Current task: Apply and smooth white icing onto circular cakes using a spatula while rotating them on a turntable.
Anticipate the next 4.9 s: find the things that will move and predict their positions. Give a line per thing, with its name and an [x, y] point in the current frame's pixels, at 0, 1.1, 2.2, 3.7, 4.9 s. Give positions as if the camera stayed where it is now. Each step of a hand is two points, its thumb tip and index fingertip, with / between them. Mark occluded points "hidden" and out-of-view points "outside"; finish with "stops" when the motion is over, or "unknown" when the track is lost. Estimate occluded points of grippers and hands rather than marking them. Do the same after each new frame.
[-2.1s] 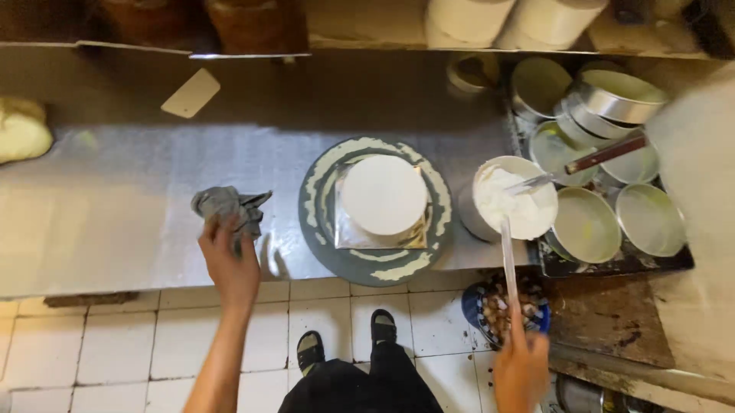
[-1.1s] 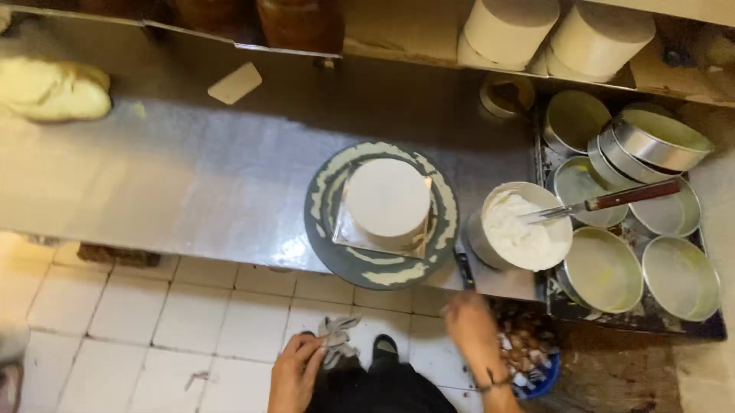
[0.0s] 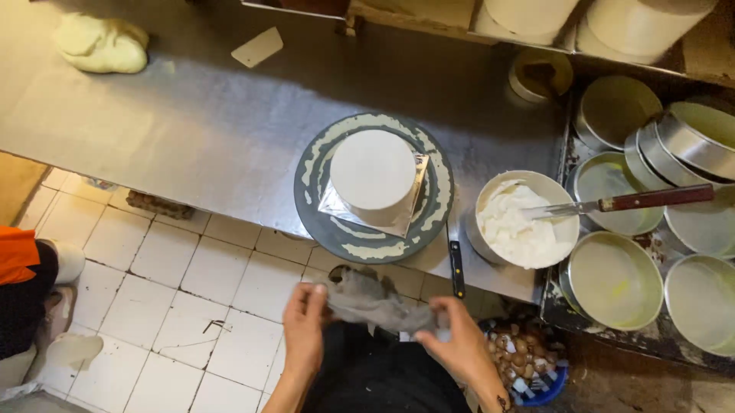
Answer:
grey cloth: [373, 304] [426, 307] [374, 265] [382, 279] [364, 235]
white iced cake on foil board: [373, 172] [387, 176] [388, 171] [375, 165] [370, 168]
left hand: [323, 291]/[330, 294] [337, 249]/[320, 230] [371, 265]/[370, 253] [345, 263]/[366, 265] [359, 246]/[355, 236]
right hand: [414, 337]/[427, 303] [425, 280]/[442, 261] [372, 254]/[369, 233] [385, 258]/[379, 233] [363, 254]/[368, 226]

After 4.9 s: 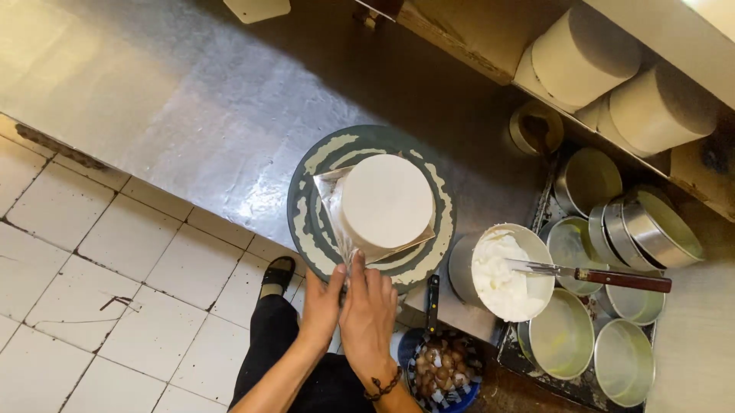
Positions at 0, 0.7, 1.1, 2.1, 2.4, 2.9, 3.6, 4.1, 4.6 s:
grey cloth: [350, 262] [395, 263] [362, 266] [319, 350] [304, 348] [304, 361] [363, 342] [395, 278] [352, 270]
left hand: [341, 270]/[333, 255] [320, 246]/[313, 236] [344, 271]/[337, 261] [293, 359]/[314, 332] [283, 355]/[304, 324] [285, 247]/[296, 230] [298, 228]/[300, 213] [332, 249]/[302, 223] [341, 256]/[315, 239]
right hand: [345, 282]/[357, 252] [389, 276]/[399, 249] [360, 283]/[367, 253] [359, 357]/[359, 331] [326, 356]/[322, 333] [343, 365]/[340, 369] [373, 337]/[386, 321] [400, 272]/[405, 266] [355, 282]/[358, 272]

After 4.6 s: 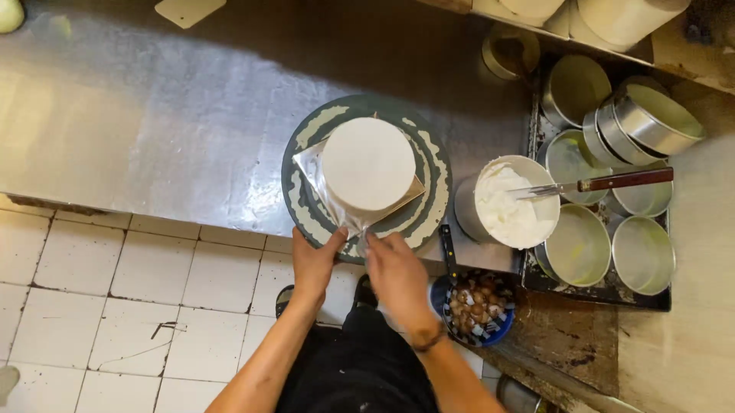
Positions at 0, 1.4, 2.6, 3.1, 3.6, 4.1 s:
grey cloth: [365, 243] [359, 285] [217, 181] stops
white iced cake on foil board: [367, 165] [355, 163] [349, 183] [339, 246] [331, 283] [408, 82]
left hand: [350, 231]/[320, 222] [342, 225]/[307, 218] [280, 165]/[284, 161] [265, 232]/[276, 220] [274, 308]/[286, 269] [320, 138]/[322, 100]
right hand: [371, 251]/[371, 241] [355, 257]/[353, 245] [411, 194]/[415, 194] [393, 276]/[398, 274] [368, 325]/[376, 290] [430, 164]/[438, 129]

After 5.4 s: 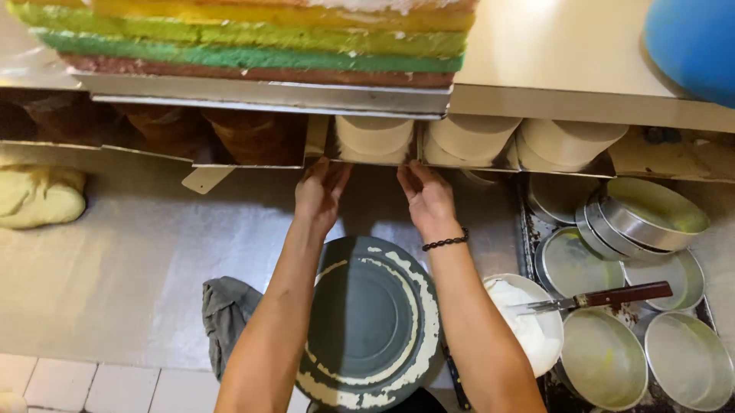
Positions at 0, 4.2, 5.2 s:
grey cloth: [227, 315] hidden [343, 212]
white iced cake on foil board: [374, 137] [375, 156] [383, 146]
right hand: [415, 163]/[417, 161] [411, 202]/[404, 193] [416, 170]/[411, 169]

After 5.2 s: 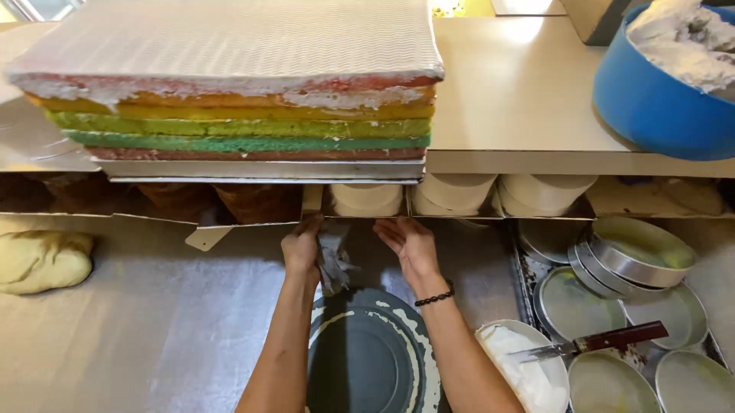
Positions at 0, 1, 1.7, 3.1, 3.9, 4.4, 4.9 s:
grey cloth: [333, 259] [317, 270] [240, 281] [235, 407] [233, 376] stops
wooden-handled spatula: [586, 343] [586, 343] [586, 343] [586, 343] [625, 358] outside outside
chocolate cake on foil board: [260, 203] [260, 203] [260, 215] [372, 400] stops
left hand: [321, 216]/[318, 217] [310, 227]/[306, 228] [226, 242]/[230, 234] [210, 368]/[216, 352] outside outside/[482, 412] outside
right hand: [400, 217]/[396, 215] [382, 222]/[375, 229] [311, 239]/[313, 238] outside [645, 364]/[617, 343] outside/[594, 403] outside

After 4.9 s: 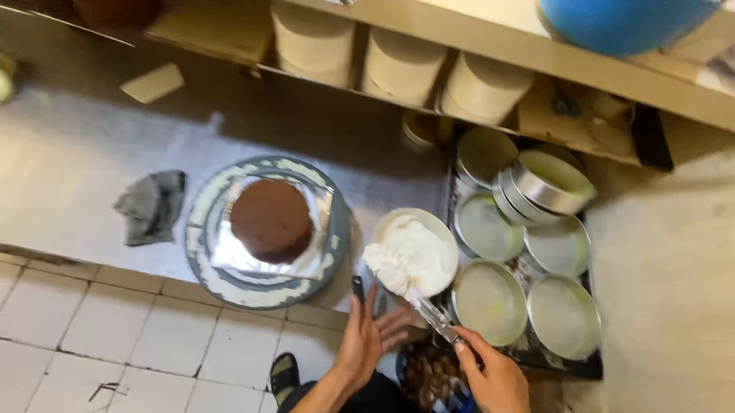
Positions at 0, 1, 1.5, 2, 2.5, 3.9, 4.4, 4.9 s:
wooden-handled spatula: [442, 325] [481, 252] [440, 286] [443, 273] [346, 218] [432, 279] [347, 233] [469, 241]
left hand: [350, 298]/[376, 285] [363, 311]/[363, 281] [366, 292]/[347, 252] [362, 302]/[354, 275] [342, 312]/[346, 290] [363, 316]/[362, 274] [345, 329]/[349, 296] [345, 361]/[354, 339]
right hand: [460, 349]/[456, 331] [510, 283]/[497, 251] [447, 289]/[435, 282] [465, 299]/[459, 279] [379, 252]/[357, 223] [452, 298]/[440, 281] [375, 263]/[358, 237] [479, 245]/[474, 236]

